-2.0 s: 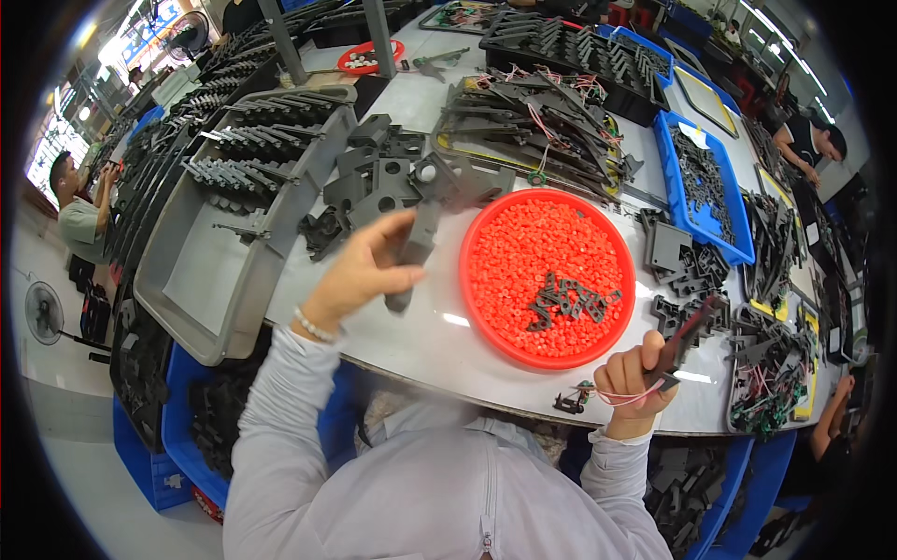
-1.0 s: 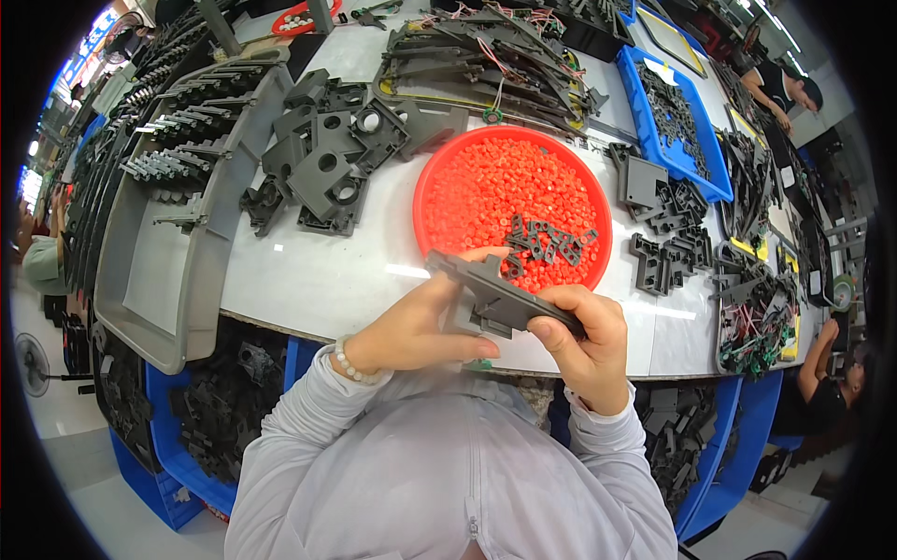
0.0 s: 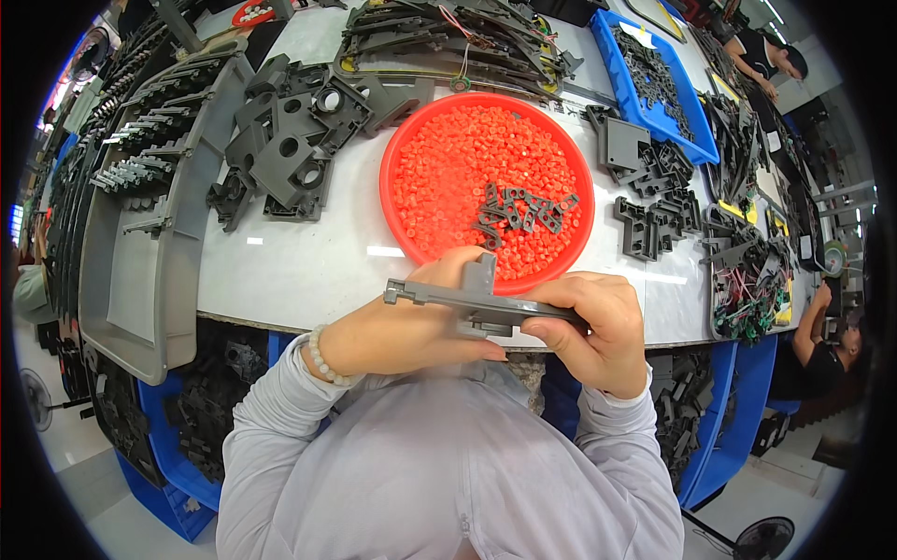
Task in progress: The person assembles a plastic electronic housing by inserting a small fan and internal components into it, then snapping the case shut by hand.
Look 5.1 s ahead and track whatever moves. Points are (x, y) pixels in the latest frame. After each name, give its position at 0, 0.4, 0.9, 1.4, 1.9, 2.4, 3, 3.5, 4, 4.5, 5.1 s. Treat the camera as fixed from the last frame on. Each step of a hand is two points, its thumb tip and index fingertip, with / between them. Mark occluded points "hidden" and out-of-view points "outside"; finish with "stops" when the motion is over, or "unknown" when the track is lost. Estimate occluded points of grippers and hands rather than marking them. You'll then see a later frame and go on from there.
gray plastic housing with round hole: (478, 284) (475, 271) (383, 287) (417, 299) (419, 305) (420, 290) (416, 282) (420, 286) (428, 266) (433, 253) (467, 226)
long curved gray panel with wired components: (484, 304) (477, 281) (344, 212) (392, 235) (397, 251) (388, 238) (372, 219) (378, 214) (394, 188) (399, 179) (439, 195)
small gray two-hole button holder: hidden hidden (526, 225) (515, 244) (487, 286) (493, 278) (476, 273) (484, 272) (494, 259) (490, 248) hidden
left hand: (491, 360)/(492, 259) (481, 351)/(498, 259) (338, 274)/(422, 228) (419, 290)/(458, 244) (423, 306)/(455, 256) (415, 295)/(453, 242) (386, 262)/(440, 232) (389, 253)/(447, 231) (401, 236)/(458, 216) (403, 222)/(459, 207) (473, 237)/(478, 195)
right hand: (522, 329)/(529, 299) (515, 312)/(515, 277) (534, 237)/(540, 219) (538, 260)/(531, 241) (507, 293)/(502, 287) (518, 289)/(511, 284) (510, 288)/(503, 283) (515, 290)/(510, 289) (521, 280)/(519, 279) (517, 270)/(510, 263) (545, 247)/(542, 233)

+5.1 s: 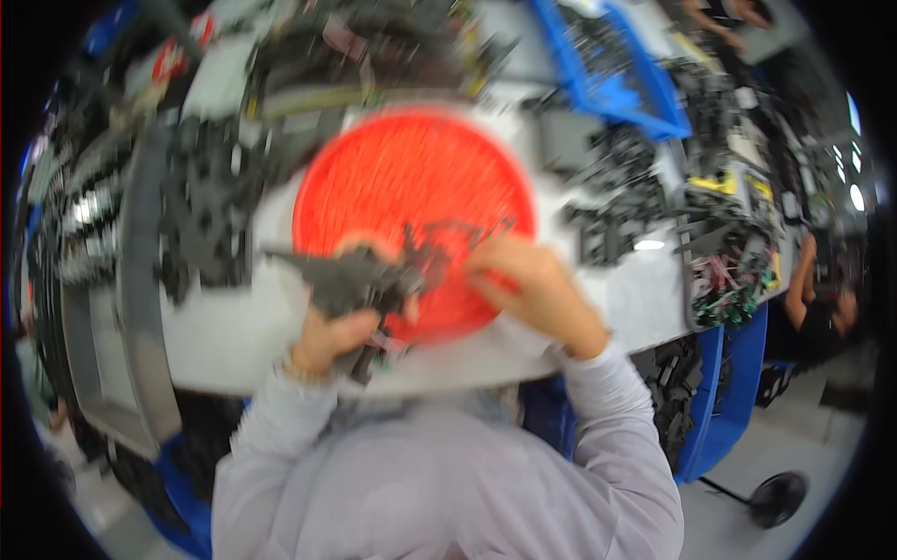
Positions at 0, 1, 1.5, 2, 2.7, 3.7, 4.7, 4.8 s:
gray plastic housing with round hole: (373, 301) (359, 327) (368, 326) (364, 325) (362, 329) (368, 335) (350, 344) (350, 340)
long curved gray panel with wired components: (336, 273) (376, 268) (381, 269) (382, 272) (384, 282) (388, 292) (360, 297) (358, 300)
small gray two-hole button holder: hidden (446, 278) (452, 283) (436, 297) (445, 296) hidden hidden hidden
left hand: (373, 322)/(387, 253) (405, 331)/(397, 287) (410, 334)/(401, 281) (401, 335)/(404, 278) (396, 344)/(402, 272) (405, 353)/(407, 276) (383, 353)/(389, 271) (381, 354)/(391, 273)
right hand: (478, 287)/(472, 274) (472, 277)/(470, 268) (473, 281)/(469, 264) (452, 302)/(445, 289) (462, 301)/(455, 289) (460, 300)/(455, 284) (434, 314)/(426, 294) (433, 314)/(425, 294)

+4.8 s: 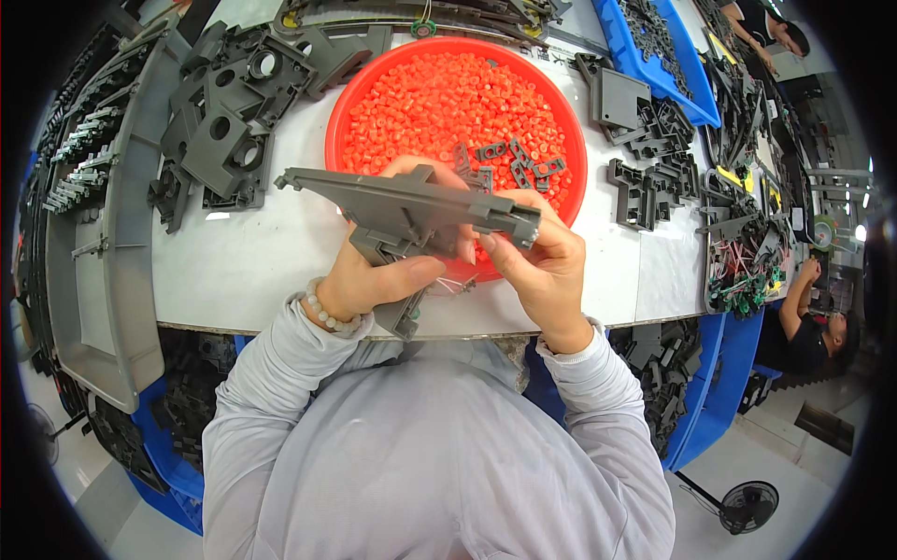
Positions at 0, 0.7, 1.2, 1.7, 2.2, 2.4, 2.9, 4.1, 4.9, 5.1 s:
gray plastic housing with round hole: (397, 255) (386, 226) (410, 249) (421, 244) (421, 252) (406, 244) (397, 246) (367, 270) (360, 239) (363, 242)
long curved gray panel with wired components: (413, 206) (378, 255) (394, 294) (410, 285) (414, 302) (400, 286) (387, 293) (350, 265) (338, 258) (345, 275)
small gray two-hole button holder: hidden (471, 233) (444, 266) (441, 260) (441, 268) (433, 259) (441, 260) (410, 305) (407, 243) (421, 255)
left hand: (437, 272)/(453, 183) (405, 327)/(440, 151) (423, 386)/(450, 164) (432, 379)/(455, 169) (440, 382)/(448, 176) (428, 380)/(443, 174) (419, 376)/(436, 169) (375, 340)/(389, 205) (389, 272)/(373, 164) (409, 268)/(375, 162)
right hand: (483, 241)/(480, 216) (500, 261)/(488, 240) (477, 289)/(471, 272) (476, 290)/(465, 267) (466, 278)/(461, 266) (455, 282)/(454, 267) (454, 287)/(456, 261) (403, 366)/(379, 349) (443, 313)/(453, 280) (455, 300)/(468, 269)

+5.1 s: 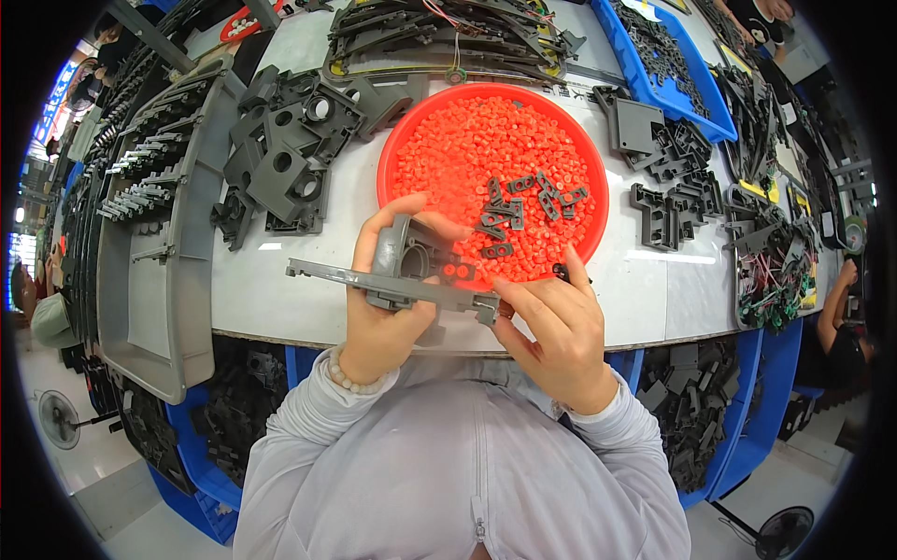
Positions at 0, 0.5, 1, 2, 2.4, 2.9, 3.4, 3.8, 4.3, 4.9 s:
gray plastic housing with round hole: (409, 260) (406, 260) (402, 259) (405, 273) (407, 276) (409, 289) (410, 295) (417, 292) stops
long curved gray panel with wired components: (394, 287) (388, 288) (382, 288) (370, 306) (378, 310) (358, 318) (348, 331) (360, 330) (366, 342) (370, 332)
right hand: (489, 315)/(498, 286) (486, 303)/(506, 276) (487, 296)/(508, 275) (484, 296)/(494, 267) (473, 305)/(486, 283) (469, 308)/(483, 281) (465, 305)/(478, 288) (464, 308)/(477, 288) (469, 311)/(481, 288) (471, 308)/(486, 289)

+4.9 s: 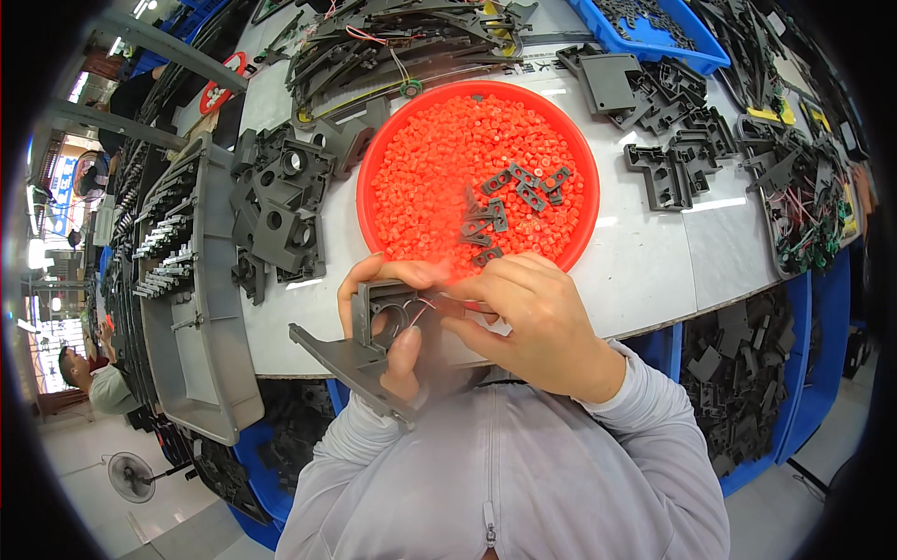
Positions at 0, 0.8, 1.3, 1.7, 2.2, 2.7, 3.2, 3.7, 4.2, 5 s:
long curved gray panel with wired components: (355, 367) (363, 353) (361, 366) (367, 364) (350, 377) (354, 379) (351, 388) (358, 372) (364, 345) (369, 352)
left hand: (419, 332)/(370, 247) (428, 325)/(387, 242) (430, 334)/(382, 248) (441, 335)/(396, 250) (419, 343)/(380, 258) (431, 348)/(392, 275) (428, 348)/(383, 277) (429, 339)/(391, 263) (420, 331)/(392, 245) (429, 341)/(397, 250)
right hand: (457, 324)/(466, 304) (465, 321)/(470, 287) (472, 326)/(475, 297) (471, 326)/(474, 298) (470, 329)/(472, 304) (470, 333)/(471, 304) (476, 331)/(473, 308) (472, 331)/(473, 308) (483, 321)/(480, 271) (532, 284)/(511, 259)

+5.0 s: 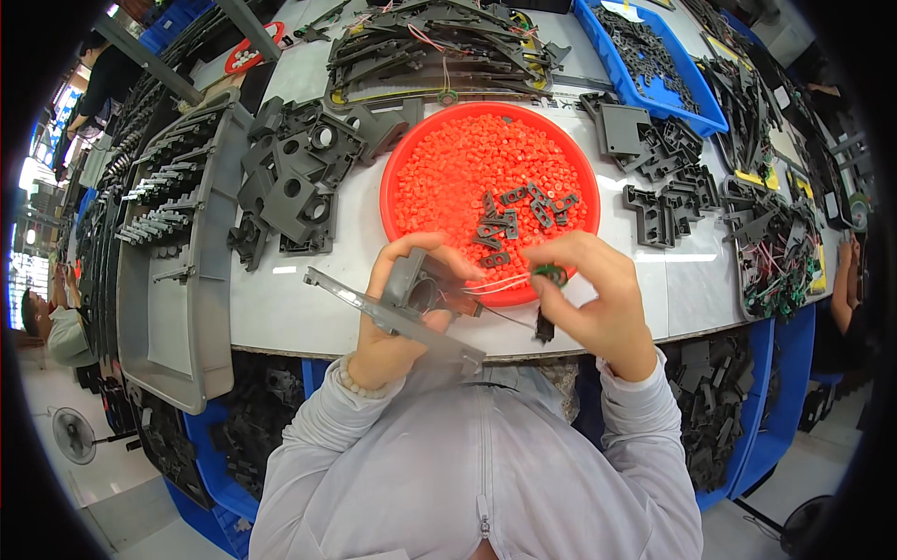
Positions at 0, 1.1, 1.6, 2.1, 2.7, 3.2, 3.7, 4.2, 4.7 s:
gray plastic housing with round hole: (425, 294) (447, 302) (441, 298) (447, 294) (437, 279) (416, 275) (406, 278) (413, 283) (422, 292)
long curved gray panel with wired components: (392, 321) (423, 275) (414, 273) (414, 269) (404, 267) (368, 262) (345, 271) (358, 299) (369, 313)
left hand: (453, 317)/(436, 230) (408, 319)/(490, 245) (406, 316)/(483, 243) (451, 290)/(475, 244) (443, 277)/(446, 223) (414, 252)/(419, 209) (402, 257)/(400, 207) (415, 266)/(404, 211) (424, 280)/(412, 221)
right hand: (543, 284)/(531, 257) (468, 313)/(475, 297) (464, 300)/(472, 287) (464, 291)/(460, 277) (453, 308)/(450, 301) (469, 321)/(435, 298) (535, 289)/(540, 269) (505, 305)/(508, 310) (465, 313)/(467, 327)

